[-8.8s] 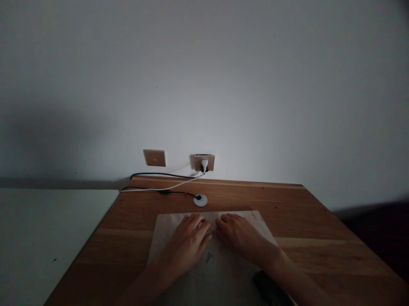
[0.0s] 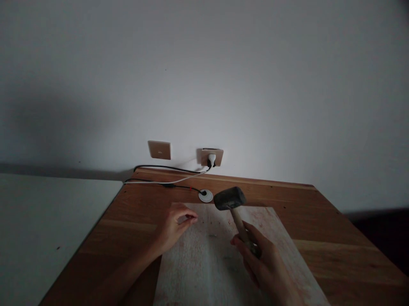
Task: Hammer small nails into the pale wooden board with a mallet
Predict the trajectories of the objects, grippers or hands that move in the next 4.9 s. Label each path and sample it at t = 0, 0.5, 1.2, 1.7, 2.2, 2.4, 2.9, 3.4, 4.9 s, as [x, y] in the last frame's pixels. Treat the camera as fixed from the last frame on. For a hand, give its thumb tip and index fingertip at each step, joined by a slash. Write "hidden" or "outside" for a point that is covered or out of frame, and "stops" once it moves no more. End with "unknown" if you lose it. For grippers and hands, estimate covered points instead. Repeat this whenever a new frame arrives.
black rubber mallet with wooden handle: [233, 208] [235, 209] [219, 218] [209, 221] [208, 220] [207, 220] [207, 223] [223, 215] [244, 216]
left hand: [196, 217]/[197, 220] [195, 218]/[196, 222] [191, 222]/[195, 215] [191, 223]/[195, 209] [191, 222]/[195, 209] [191, 223]/[196, 209] [188, 225]/[196, 208] [192, 227]/[196, 210] [201, 220]/[205, 224]
right hand: [236, 236]/[234, 231] [235, 236]/[234, 233] [229, 244]/[223, 233] [219, 248]/[212, 234] [218, 249]/[212, 231] [218, 249]/[212, 231] [219, 253]/[213, 233] [233, 245]/[229, 228] [254, 247]/[250, 235]

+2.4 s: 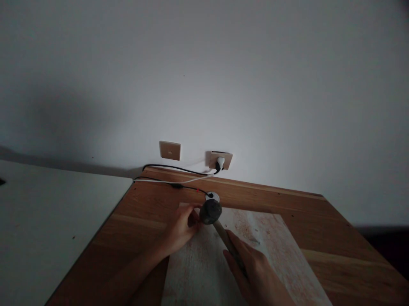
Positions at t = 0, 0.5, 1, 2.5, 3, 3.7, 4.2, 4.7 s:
black rubber mallet with wooden handle: [215, 222] [215, 224] [231, 218] [253, 220] [253, 221] [228, 224] stops
left hand: [199, 224]/[203, 210] [195, 225]/[204, 209] [199, 227]/[204, 211] [209, 221]/[212, 225] [207, 221]/[212, 224] [204, 224]/[214, 211] stops
right hand: [226, 251]/[219, 233] [227, 255]/[220, 235] [242, 248]/[236, 231] [263, 252]/[258, 240] [262, 251]/[257, 240] [239, 252]/[231, 237] [238, 252]/[230, 235] [236, 254]/[229, 236]

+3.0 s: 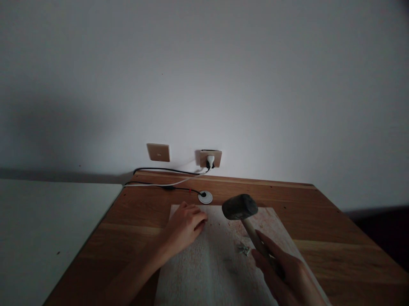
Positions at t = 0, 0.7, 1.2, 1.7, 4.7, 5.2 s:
black rubber mallet with wooden handle: [244, 218] [220, 223] [219, 222] [217, 224] hidden hidden
left hand: [200, 222]/[205, 224] [197, 225]/[207, 210] [197, 224]/[207, 209] [195, 225]/[207, 209] [207, 221]/[212, 222] [209, 223]/[214, 224]
right hand: [253, 248]/[250, 235] [231, 250]/[223, 236] [230, 250]/[223, 234] [228, 253]/[222, 235] unknown

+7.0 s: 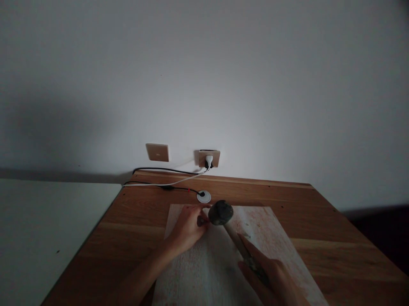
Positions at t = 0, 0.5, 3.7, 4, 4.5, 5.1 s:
black rubber mallet with wooden handle: [226, 223] [225, 225] [255, 235] [240, 227] [234, 225] [233, 225]
left hand: [204, 224]/[214, 210] [204, 223]/[214, 210] [214, 223]/[220, 225] [212, 221]/[220, 223] [210, 222]/[218, 195] [209, 223]/[218, 196]
right hand: [241, 259]/[237, 238] [241, 261]/[237, 238] [277, 281]/[264, 251] [256, 266]/[248, 242] [251, 260]/[243, 238] [250, 263]/[243, 241]

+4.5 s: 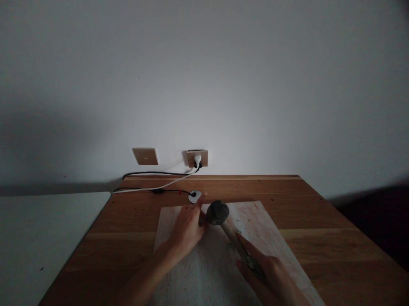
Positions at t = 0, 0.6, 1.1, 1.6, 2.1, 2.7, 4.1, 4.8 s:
left hand: [201, 222]/[207, 194] [200, 223]/[208, 196] [201, 223]/[208, 196] [201, 223]/[207, 196] [200, 223]/[207, 197] [203, 223]/[209, 201] [216, 215]/[224, 217] [215, 219]/[221, 223]

